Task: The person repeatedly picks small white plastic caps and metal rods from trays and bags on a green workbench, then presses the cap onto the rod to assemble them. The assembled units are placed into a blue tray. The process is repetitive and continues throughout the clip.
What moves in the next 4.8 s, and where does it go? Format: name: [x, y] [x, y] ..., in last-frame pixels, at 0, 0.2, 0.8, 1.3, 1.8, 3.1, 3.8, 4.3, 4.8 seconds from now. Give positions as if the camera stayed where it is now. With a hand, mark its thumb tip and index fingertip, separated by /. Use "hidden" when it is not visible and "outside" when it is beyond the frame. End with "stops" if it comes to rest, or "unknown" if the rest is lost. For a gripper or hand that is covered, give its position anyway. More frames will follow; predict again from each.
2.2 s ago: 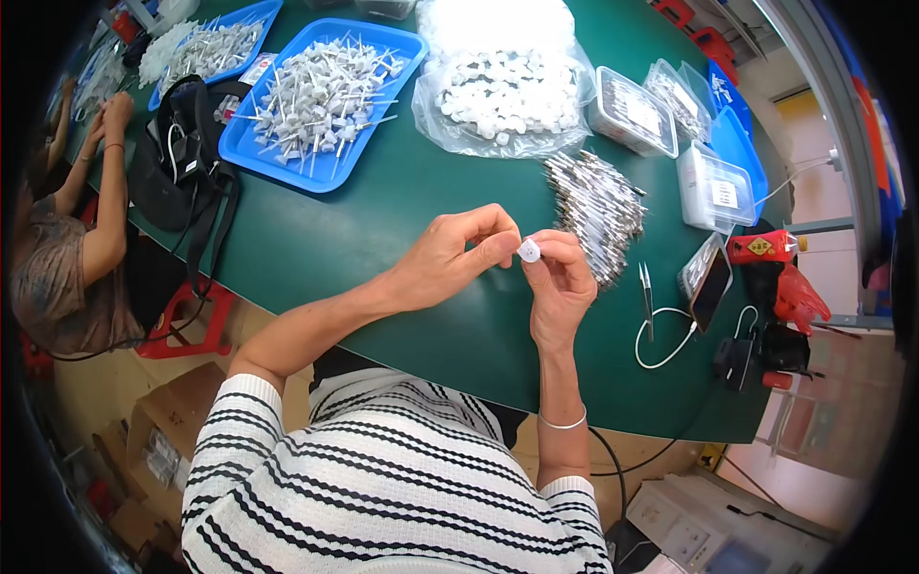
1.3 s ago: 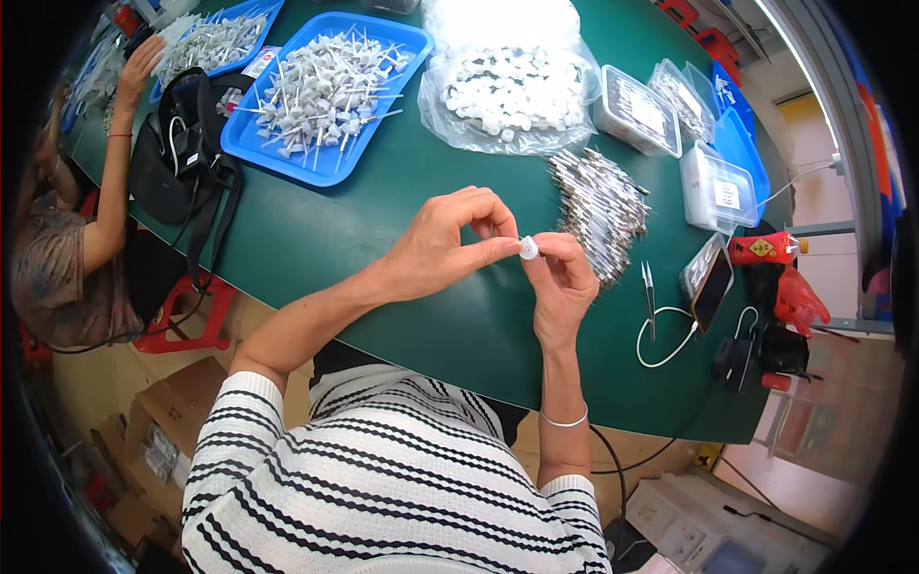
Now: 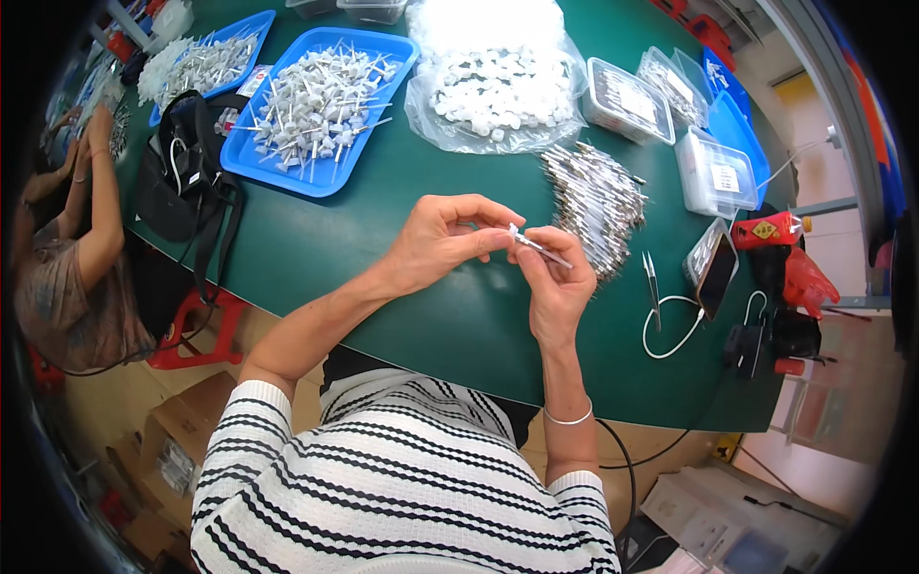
thin metal rod: [543, 251] [552, 246] [540, 250] [540, 248] [541, 252] [540, 251] [542, 254] [537, 257] [519, 248]
right hand: [522, 251]/[531, 229] [527, 249]/[534, 231] [524, 248]/[533, 238] [525, 248]/[534, 238] [526, 249]/[534, 236] [522, 250]/[531, 240] [521, 251]/[527, 239] [514, 250]/[522, 240] [521, 253]/[512, 248]

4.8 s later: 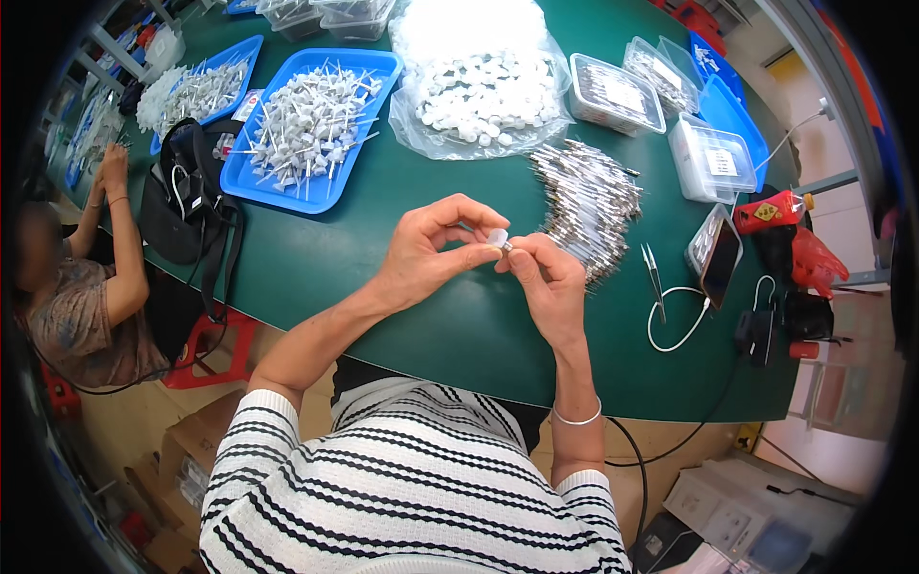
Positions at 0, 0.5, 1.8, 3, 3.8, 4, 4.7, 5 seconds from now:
small white plastic cap: [497, 238] [502, 257] [501, 246] [500, 245] [503, 248] [502, 248] hidden hidden
thin metal rod: [510, 250] hidden [528, 257] hidden hidden hidden hidden hidden
left hand: [489, 249]/[501, 224] [491, 267]/[502, 249] [489, 240]/[487, 237] [495, 233]/[491, 235] [489, 228]/[487, 234] [491, 232]/[495, 232] [364, 100]/[365, 92] [471, 138]/[476, 130]
right hand: [512, 254]/[504, 250] [507, 263]/[494, 268] [501, 255]/[510, 244] [498, 252]/[502, 243] [498, 256]/[501, 247] [496, 260]/[499, 248] [578, 287]/[580, 285] [576, 294]/[581, 291]

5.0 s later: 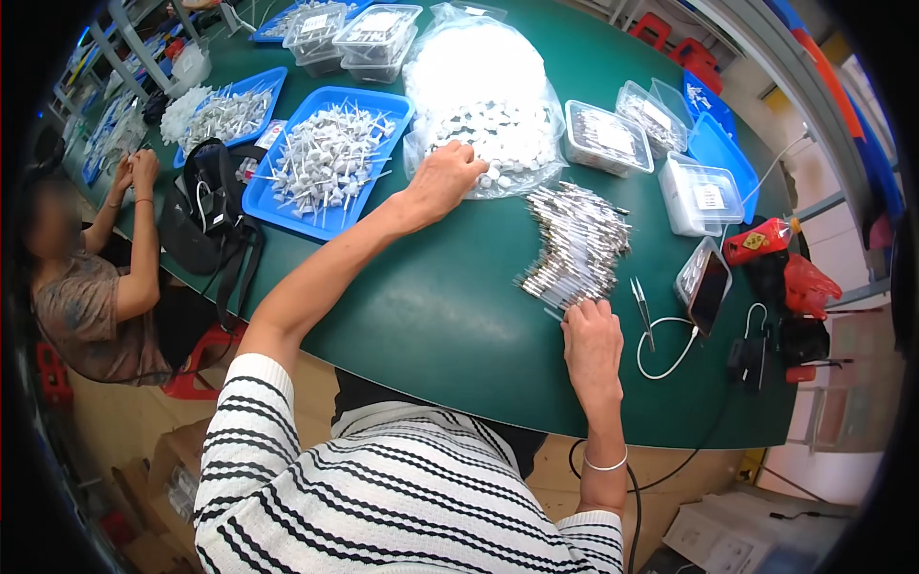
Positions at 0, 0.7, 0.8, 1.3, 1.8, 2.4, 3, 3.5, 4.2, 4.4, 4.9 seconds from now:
thin metal rod: [556, 316] [546, 259] [547, 258] [553, 268] [551, 273] [549, 275] stops
left hand: [474, 180]/[479, 172] [507, 267]/[512, 257] [508, 272]/[516, 262] [500, 268]/[514, 257] stops
right hand: [568, 325]/[572, 321] [546, 262]/[545, 252] [548, 263]/[547, 252] [546, 268]/[549, 261] [535, 271]/[541, 270] [531, 270]/[538, 272] stops

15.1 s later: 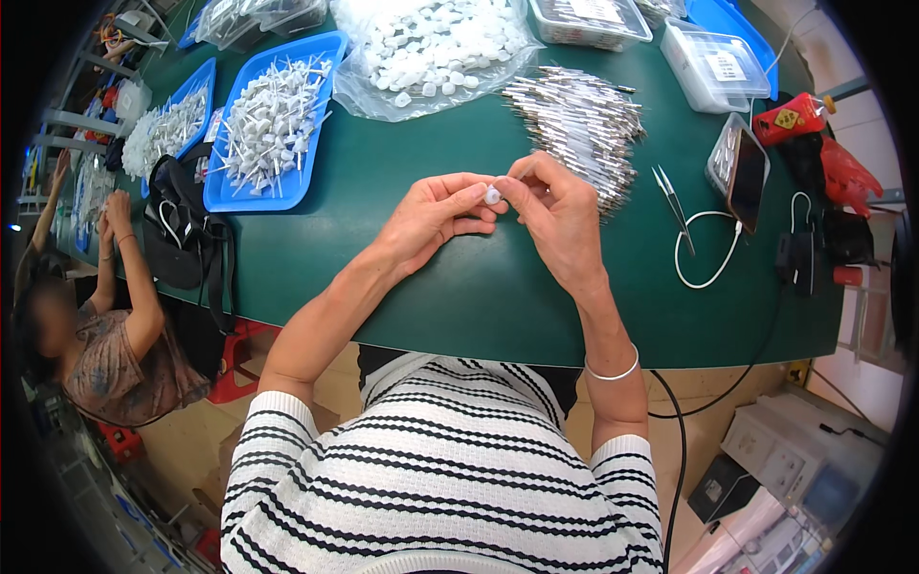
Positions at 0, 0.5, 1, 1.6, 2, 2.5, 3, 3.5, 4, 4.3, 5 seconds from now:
small white plastic cap: [491, 195] [492, 197] [491, 195] [485, 186] [487, 181] [487, 185] [496, 195] [503, 180] [488, 187] [486, 188] [455, 182]
thin metal rod: [527, 179] [523, 180] [524, 179] [506, 188] [500, 186] [496, 190] [503, 192] [511, 194] [518, 197] [515, 198] [492, 185]
left hand: [483, 187]/[502, 191] [483, 188]/[501, 192] [482, 189]/[499, 188] [478, 185]/[491, 174] [481, 190]/[486, 167] [480, 196]/[487, 181] [484, 208]/[489, 189] [472, 190]/[472, 184] [472, 187]/[470, 191] [470, 185]/[468, 190] [434, 170]/[441, 175]
right hand: [506, 181]/[514, 188] [504, 184]/[510, 188] [502, 185]/[505, 189] [498, 190]/[502, 186] [508, 190]/[512, 195] [501, 192]/[506, 199] [505, 201]/[496, 203] [506, 192]/[512, 180] [498, 198]/[505, 186] [494, 202]/[502, 190] [521, 189]/[521, 171]

